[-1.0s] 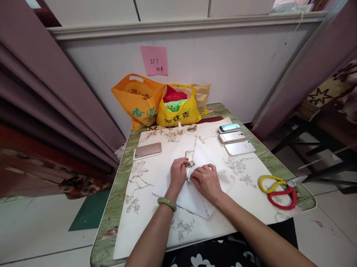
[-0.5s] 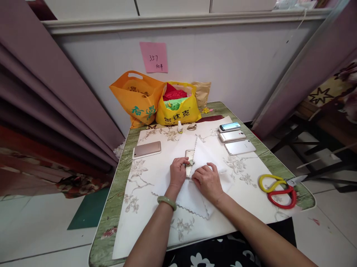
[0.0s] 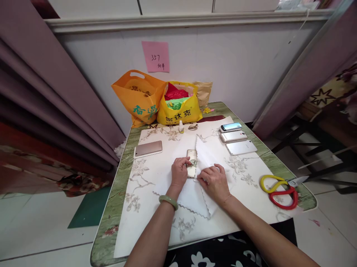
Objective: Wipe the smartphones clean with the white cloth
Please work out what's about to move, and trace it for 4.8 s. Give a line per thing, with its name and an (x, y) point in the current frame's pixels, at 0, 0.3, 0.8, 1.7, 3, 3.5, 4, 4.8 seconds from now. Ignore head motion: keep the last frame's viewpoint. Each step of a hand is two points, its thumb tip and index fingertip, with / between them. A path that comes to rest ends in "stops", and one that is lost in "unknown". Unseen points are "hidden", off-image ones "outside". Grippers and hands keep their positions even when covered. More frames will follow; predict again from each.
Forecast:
left hand: (184, 165)/(191, 165) (184, 165)/(191, 165) (184, 165)/(191, 165) (188, 167)/(193, 163) (192, 164)/(194, 163) stops
right hand: (199, 176)/(199, 179) (189, 175)/(190, 178) (192, 175)/(193, 178) (203, 170)/(203, 173) (204, 171)/(204, 174) (198, 150)/(197, 152) (192, 150)/(192, 152) (193, 149)/(193, 151)

